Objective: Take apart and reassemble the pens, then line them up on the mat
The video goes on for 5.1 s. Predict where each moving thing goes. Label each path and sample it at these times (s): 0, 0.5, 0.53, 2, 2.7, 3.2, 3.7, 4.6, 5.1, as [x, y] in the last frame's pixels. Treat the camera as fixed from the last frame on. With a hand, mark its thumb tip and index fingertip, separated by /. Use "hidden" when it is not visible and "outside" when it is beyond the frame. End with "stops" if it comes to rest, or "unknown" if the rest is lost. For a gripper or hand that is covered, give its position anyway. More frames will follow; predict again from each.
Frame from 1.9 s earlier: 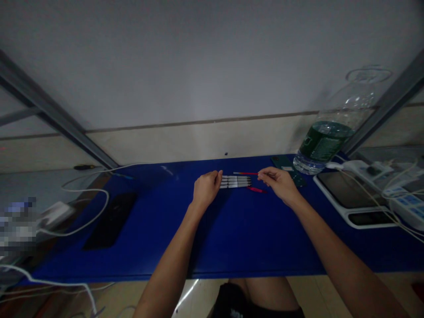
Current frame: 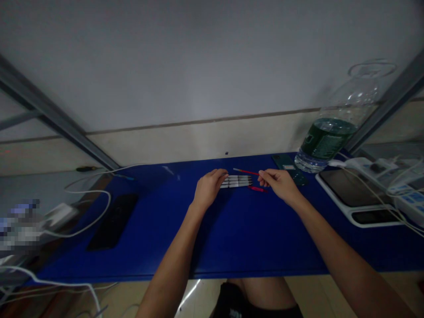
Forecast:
red pen: hidden [230, 181] [231, 181] hidden [245, 183] [244, 182] [243, 184] [247, 187] [247, 186]
red pen grip section: [257, 189] [257, 189] [257, 189] hidden [254, 184] [257, 179] [259, 179] [255, 184] hidden
left hand: [227, 176]/[228, 174] [235, 182]/[233, 180] [235, 182]/[233, 180] [246, 190]/[247, 186] [241, 186]/[240, 183] [241, 186]/[240, 184] [239, 186]/[238, 184] [244, 190]/[243, 188] [248, 192]/[248, 189]
right hand: [259, 172]/[258, 181] [255, 179]/[256, 178] [255, 179]/[256, 178] [246, 186]/[245, 180] [256, 186]/[258, 185] [257, 182]/[258, 180] [257, 181]/[257, 181] [252, 188]/[251, 186] [249, 186]/[246, 184]

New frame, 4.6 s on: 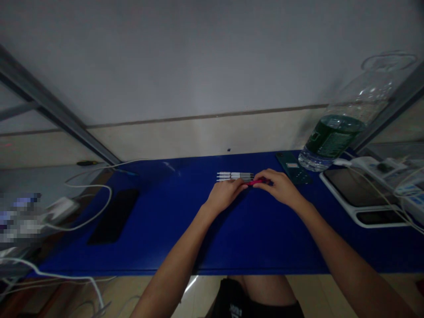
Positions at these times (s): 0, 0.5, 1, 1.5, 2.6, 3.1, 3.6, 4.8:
red pen grip section: [258, 181] hidden hidden hidden hidden [257, 182] hidden [242, 179]
left hand: [247, 187]/[245, 185] [250, 190]/[250, 186] [247, 185]/[246, 183] [252, 190]/[247, 185] [249, 187]/[249, 186] [246, 183]/[244, 184] [253, 190]/[251, 188] [250, 180]/[252, 177]
right hand: [254, 185]/[253, 183] [252, 183]/[248, 181] [252, 182]/[253, 186] [252, 181]/[257, 190] [252, 182]/[254, 187] [251, 185]/[252, 188] [253, 185]/[258, 193] [261, 172]/[260, 170]

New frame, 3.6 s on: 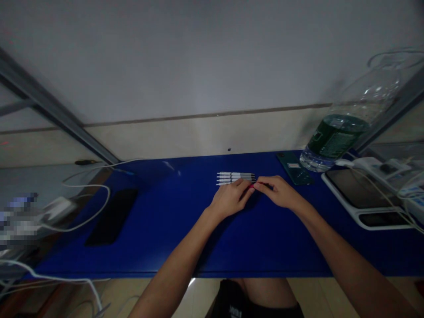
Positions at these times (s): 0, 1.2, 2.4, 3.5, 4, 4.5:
red pen: [251, 186] [253, 178] [273, 178] [276, 178] [279, 177] [279, 177]
red pen grip section: hidden [242, 179] [262, 187] [265, 185] [268, 183] [268, 183]
left hand: [254, 191]/[251, 189] [252, 181]/[253, 177] [262, 196]/[250, 199] [240, 174]/[242, 185] [208, 164]/[212, 173] [209, 165]/[214, 173]
right hand: [254, 186]/[259, 194] [262, 173]/[261, 170] [296, 155]/[285, 169] [300, 155]/[293, 170] [300, 158]/[298, 171] [303, 158]/[296, 170]

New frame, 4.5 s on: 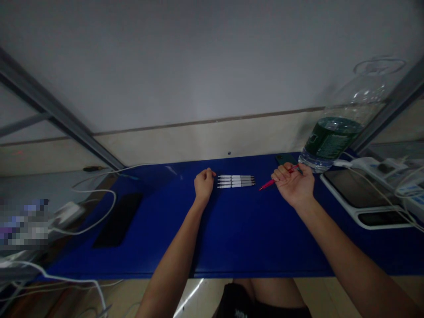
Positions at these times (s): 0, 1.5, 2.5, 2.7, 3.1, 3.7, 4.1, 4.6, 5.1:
red pen: [278, 178] [274, 177] [272, 180] [276, 177] [279, 175] [259, 177] [234, 177] [197, 174] [191, 176]
red pen grip section: [267, 185] [263, 185] [261, 188] [264, 186] [267, 185] [249, 184] [225, 171] [198, 168] [193, 173]
left hand: [210, 168]/[215, 176] [213, 170]/[219, 177] [214, 170]/[214, 182] [214, 169]/[213, 181] [210, 167]/[211, 180] [255, 184]/[260, 191] [235, 170]/[239, 175] [200, 173]/[198, 173] [193, 177]/[190, 178]
right hand: [299, 160]/[294, 172] [298, 162]/[296, 173] [293, 161]/[296, 175] [296, 159]/[299, 173] [299, 154]/[297, 168] [280, 159]/[271, 163] [247, 194]/[239, 179] [249, 190]/[241, 177] [251, 188]/[245, 183]

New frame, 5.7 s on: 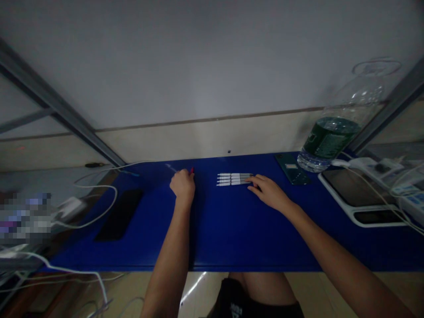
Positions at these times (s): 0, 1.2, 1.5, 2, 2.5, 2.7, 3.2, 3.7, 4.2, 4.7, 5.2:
white pen: [233, 184] [246, 187] [243, 187] [238, 185] [240, 184] [238, 183] [238, 185] [239, 187] [235, 184] [227, 179] [227, 178]
grey pen grip section: [246, 183] hidden hidden hidden [251, 182] [248, 182] [248, 184] [249, 186] [253, 182] [260, 171] [252, 186]
left hand: [192, 174]/[188, 174] [247, 191]/[247, 187] [246, 194]/[244, 193] [245, 187]/[244, 187] [247, 187]/[245, 185] [246, 187]/[244, 184] [246, 188]/[244, 187] [248, 189]/[246, 189] [243, 188]/[244, 190] [232, 178]/[234, 180] [236, 175]/[237, 178]
right hand: [250, 188]/[245, 182] [250, 185]/[254, 196] [252, 193]/[249, 196] [248, 191]/[243, 186] [249, 185]/[249, 180] [251, 180]/[249, 182] [249, 182]/[251, 189] [250, 181]/[249, 187] [251, 184]/[248, 182] [262, 171]/[261, 168] [253, 182]/[254, 184]

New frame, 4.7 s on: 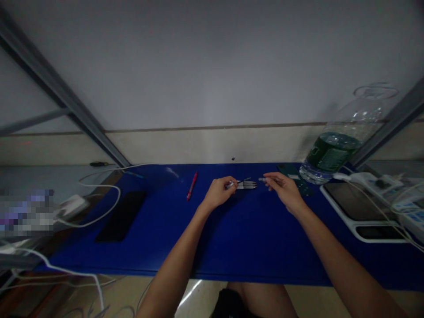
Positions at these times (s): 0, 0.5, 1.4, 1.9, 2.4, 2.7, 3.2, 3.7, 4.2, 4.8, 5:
grey pen grip section: [264, 179] [256, 194] stops
black ink refill: [244, 180] [246, 176] [247, 186] [251, 185] [252, 183] [251, 185] [249, 182] stops
left hand: [236, 185]/[238, 187] [241, 182]/[241, 184] [234, 175]/[235, 186] [242, 183]/[239, 191] [240, 180]/[236, 190] stops
right hand: [266, 180]/[264, 177] [257, 189]/[257, 192] [259, 187]/[259, 187] [261, 186]/[259, 184] [262, 181]/[266, 196] [261, 182]/[264, 192] [258, 185]/[259, 184] [260, 183]/[260, 186] [259, 183]/[260, 180] [260, 181]/[260, 186] [260, 183]/[260, 183]

